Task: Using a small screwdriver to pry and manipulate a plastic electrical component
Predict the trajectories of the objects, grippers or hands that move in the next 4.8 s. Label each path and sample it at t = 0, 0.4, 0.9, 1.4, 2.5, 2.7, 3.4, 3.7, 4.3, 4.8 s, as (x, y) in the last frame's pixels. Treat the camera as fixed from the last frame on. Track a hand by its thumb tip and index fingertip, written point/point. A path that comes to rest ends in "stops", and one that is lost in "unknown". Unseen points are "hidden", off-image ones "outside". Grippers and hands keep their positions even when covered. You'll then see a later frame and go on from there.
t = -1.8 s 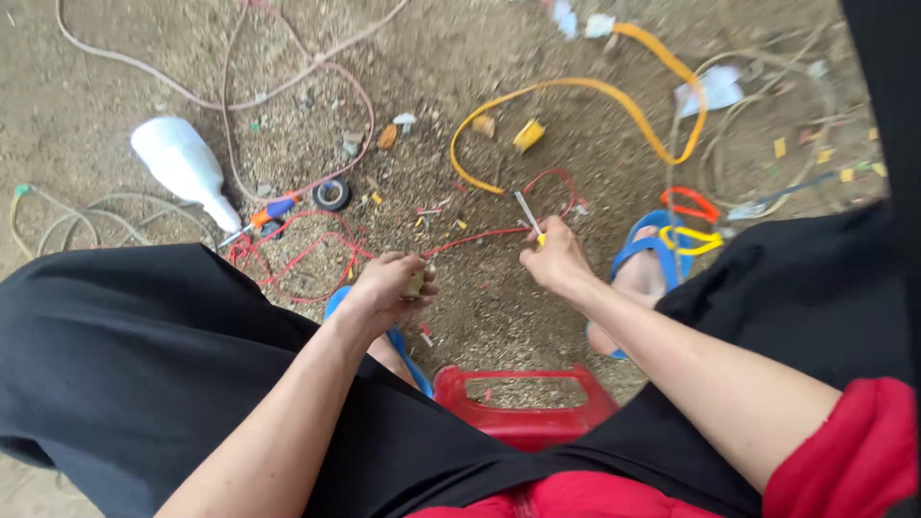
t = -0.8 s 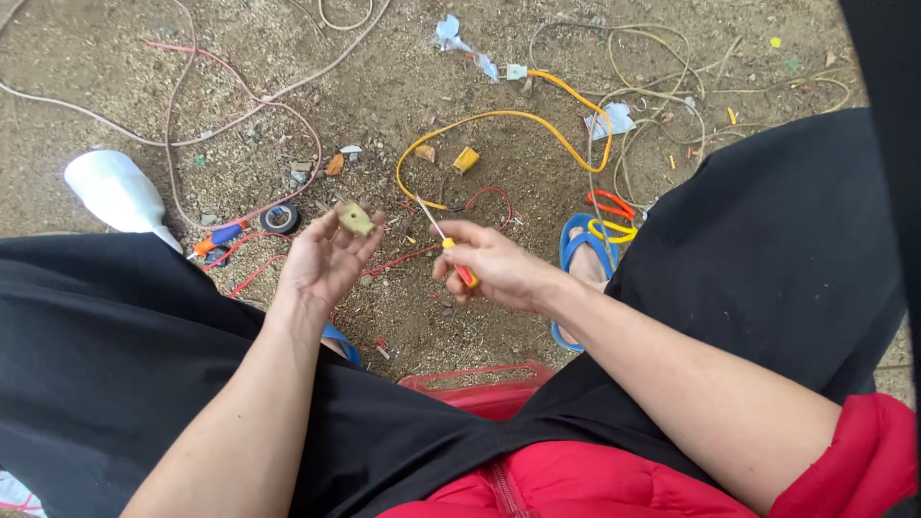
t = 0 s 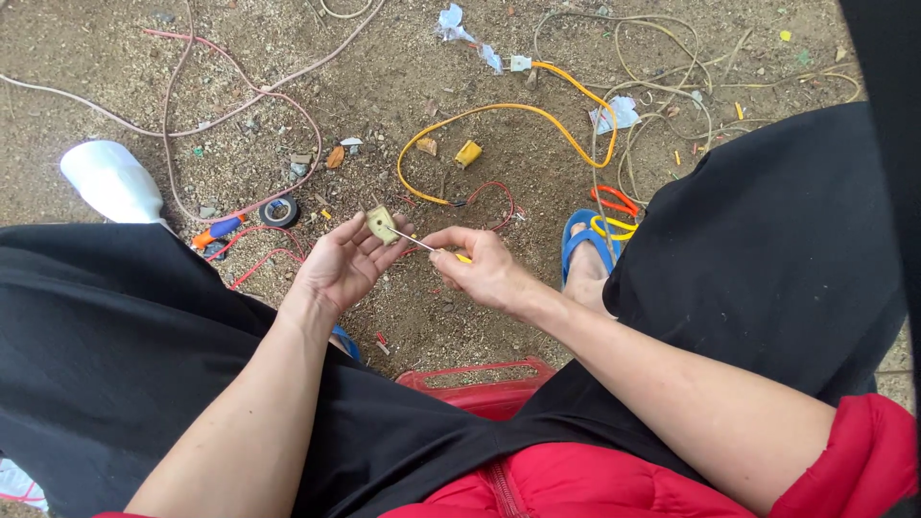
beige plastic electrical plug: (381, 224) (382, 223) (355, 232) (346, 241) (357, 235) (364, 235) (358, 235) (360, 234) (364, 237) (368, 244)
small yellow and red screwdriver: (445, 253) (445, 254) (440, 252) (427, 255) (459, 202) (428, 228) (420, 256) (419, 258) (422, 261) (414, 268)
left hand: (364, 211)/(389, 212) (362, 210)/(389, 213) (348, 220)/(380, 211) (341, 217)/(362, 224) (348, 205)/(373, 216) (356, 204)/(382, 217) (345, 200)/(372, 212) (346, 199)/(374, 213) (349, 204)/(374, 219) (350, 214)/(376, 232)
right hand: (433, 260)/(420, 245) (434, 259)/(421, 244) (434, 260)/(423, 243) (426, 265)/(411, 248) (460, 207)/(443, 185) (430, 236)/(411, 220) (427, 259)/(405, 251) (425, 263)/(405, 254) (426, 266)/(408, 256) (416, 273)/(403, 283)

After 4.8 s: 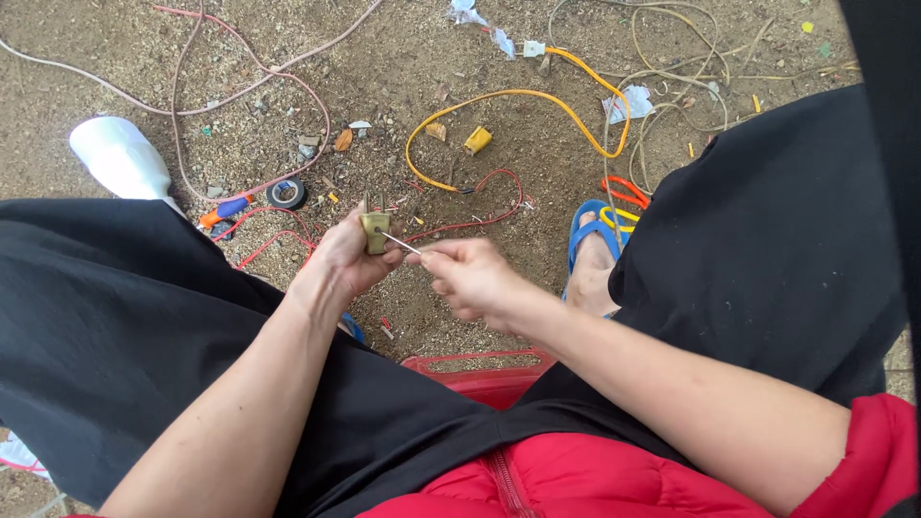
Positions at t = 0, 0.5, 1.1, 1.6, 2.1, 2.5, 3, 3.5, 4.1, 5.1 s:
beige plastic electrical plug: (376, 230) (380, 243) (370, 235) (371, 230) (376, 235) (371, 229) (379, 198) (392, 199) (403, 201) (406, 237)
small yellow and red screwdriver: (422, 255) (422, 257) (431, 251) (430, 252) (429, 255) (431, 254) (440, 242) (440, 240) (447, 239) (442, 257)
left hand: (358, 200)/(383, 218) (366, 218)/(387, 234) (382, 219)/(387, 218) (369, 210)/(388, 212) (369, 209)/(393, 217) (361, 203)/(390, 213) (373, 204)/(377, 205) (388, 207)/(383, 192) (398, 211)/(392, 188) (417, 241)/(411, 225)
right hand: (423, 260)/(410, 269) (429, 255)/(421, 253) (436, 250)/(422, 245) (436, 255)/(421, 252) (434, 259)/(421, 250) (437, 259)/(423, 246) (442, 247)/(427, 243) (439, 244)/(426, 234) (439, 239)/(430, 238) (452, 265)/(450, 268)

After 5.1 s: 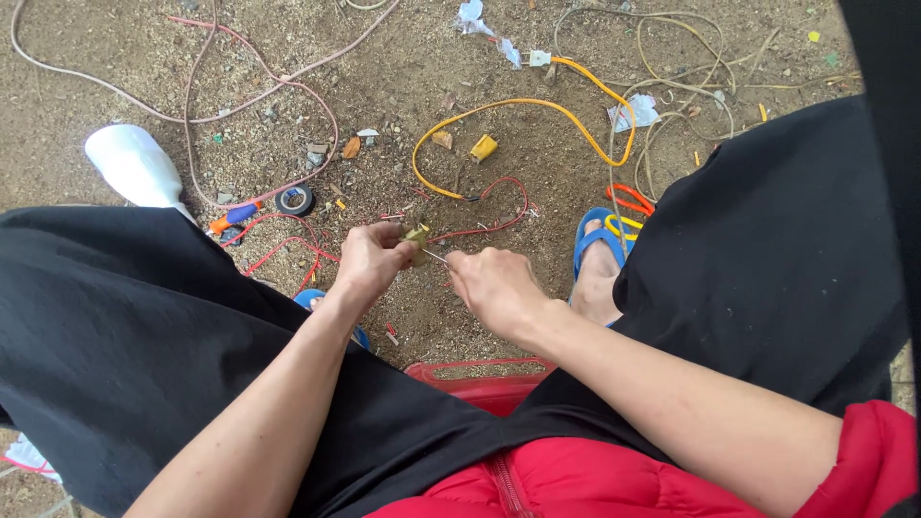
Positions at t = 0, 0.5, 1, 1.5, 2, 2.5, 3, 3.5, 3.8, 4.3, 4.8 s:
beige plastic electrical plug: (412, 243) (412, 247) (415, 267) (412, 246) (408, 276) (407, 242) (410, 263) (399, 206) (401, 212) (398, 215) (384, 206)
small yellow and red screwdriver: (448, 263) (457, 265) (452, 272) (457, 264) (442, 285) (452, 269) (447, 280) (435, 237) (434, 245) (439, 233) (443, 218)
left hand: (423, 247)/(417, 231) (420, 241)/(412, 233) (420, 262)/(422, 253) (422, 239)/(415, 229) (414, 269)/(412, 261) (416, 245)/(406, 233) (413, 259)/(410, 252) (382, 192)/(386, 192) (387, 199)/(388, 203) (379, 198)/(386, 209) (360, 192)/(374, 204)
right hand: (457, 271)/(455, 274) (453, 241)/(449, 261) (453, 271)/(463, 283) (457, 253)/(436, 269) (443, 279)/(456, 294) (455, 260)/(435, 277) (445, 277)/(451, 283) (439, 227)/(430, 253) (432, 242)/(421, 265) (445, 241)/(444, 238) (453, 229)/(442, 209)

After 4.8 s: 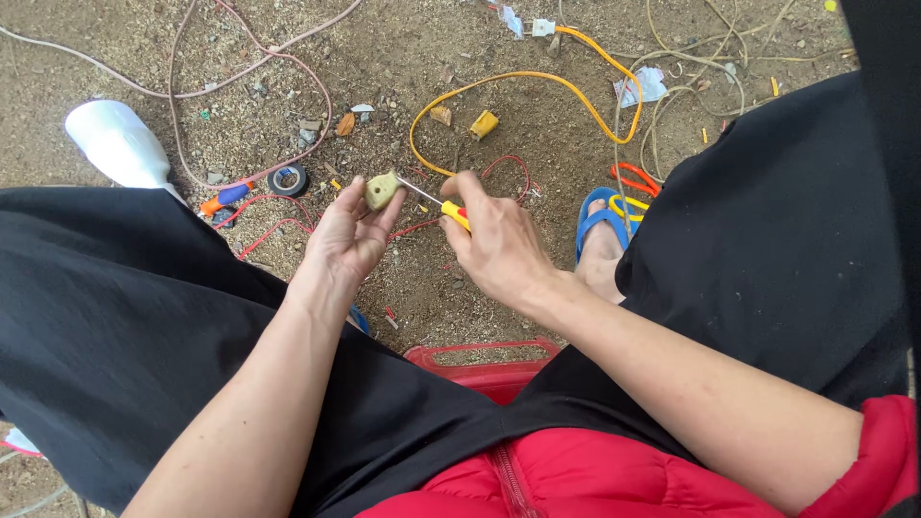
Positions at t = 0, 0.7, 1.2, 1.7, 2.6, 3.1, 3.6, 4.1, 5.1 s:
beige plastic electrical plug: (381, 190) (389, 195) (391, 197) (397, 197) (402, 232) (397, 219) (404, 246) (399, 228) (400, 231)
small yellow and red screwdriver: (445, 206) (448, 221) (438, 226) (441, 227) (439, 256) (443, 244) (439, 271) (443, 259) (441, 261)
left hand: (355, 175)/(370, 188) (366, 177)/(373, 187) (368, 179)/(377, 191) (376, 183)/(383, 192) (404, 217)/(402, 213) (410, 216)/(402, 207) (418, 241)/(407, 240) (413, 221)/(407, 220) (411, 226)/(405, 226)
right hand: (455, 218)/(444, 196) (441, 219)/(436, 230) (443, 217)/(423, 244) (448, 221)/(430, 232) (440, 260)/(453, 265) (457, 228)/(424, 252) (438, 274)/(453, 280) (447, 250)/(431, 269) (435, 258)/(433, 276)

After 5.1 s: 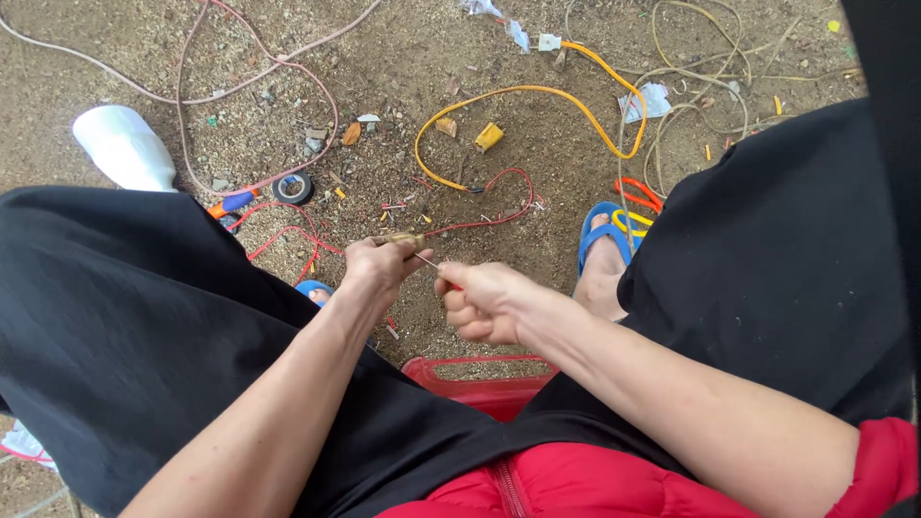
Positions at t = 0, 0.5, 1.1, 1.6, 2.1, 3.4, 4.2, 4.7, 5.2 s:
right hand: (438, 271)/(435, 289) (439, 268)/(438, 291) (440, 270)/(456, 288) (444, 250)/(430, 272) (444, 285)/(456, 291) (443, 268)/(442, 291) (444, 272)/(448, 293) (453, 261)/(435, 289) (445, 288)/(460, 297)

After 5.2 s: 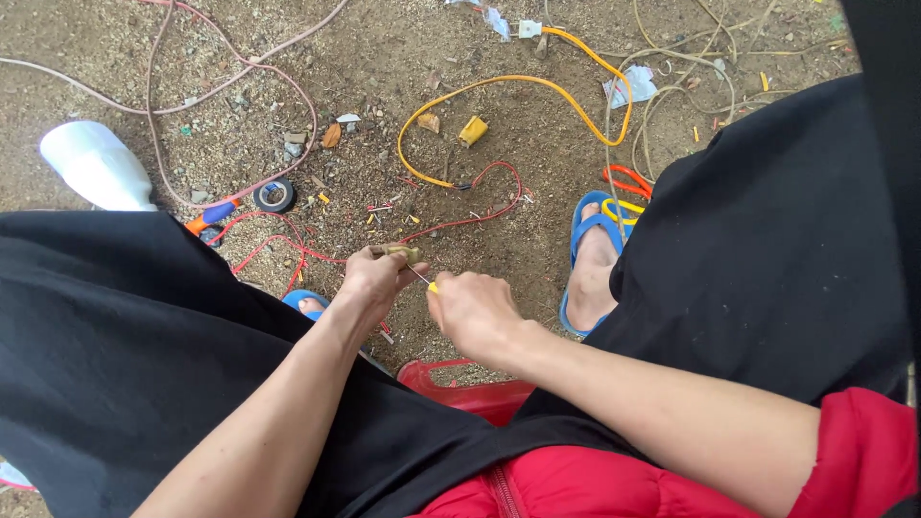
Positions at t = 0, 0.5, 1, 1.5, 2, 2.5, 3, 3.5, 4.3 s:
beige plastic electrical plug: (401, 255) (400, 239) (399, 259) (400, 248) (401, 250) (399, 262) (402, 249) (390, 229) (396, 242)
small yellow and red screwdriver: (432, 286) (433, 267) (434, 282) (430, 277) (437, 269) (433, 290) (438, 281) (434, 260) (431, 270)
left hand: (405, 253)/(402, 247) (406, 236)/(405, 231) (413, 255)/(406, 252) (408, 244)/(402, 241) (404, 244)/(402, 243) (414, 262)/(408, 257) (408, 245)/(400, 244) (398, 224)/(395, 224) (401, 237)/(395, 236)
right hand: (430, 292)/(447, 300) (431, 255)/(423, 273) (444, 282)/(451, 287) (427, 284)/(427, 302) (431, 247)/(415, 280) (434, 299)/(446, 297) (432, 269)/(429, 294) (436, 241)/(403, 275) (432, 253)/(416, 278)

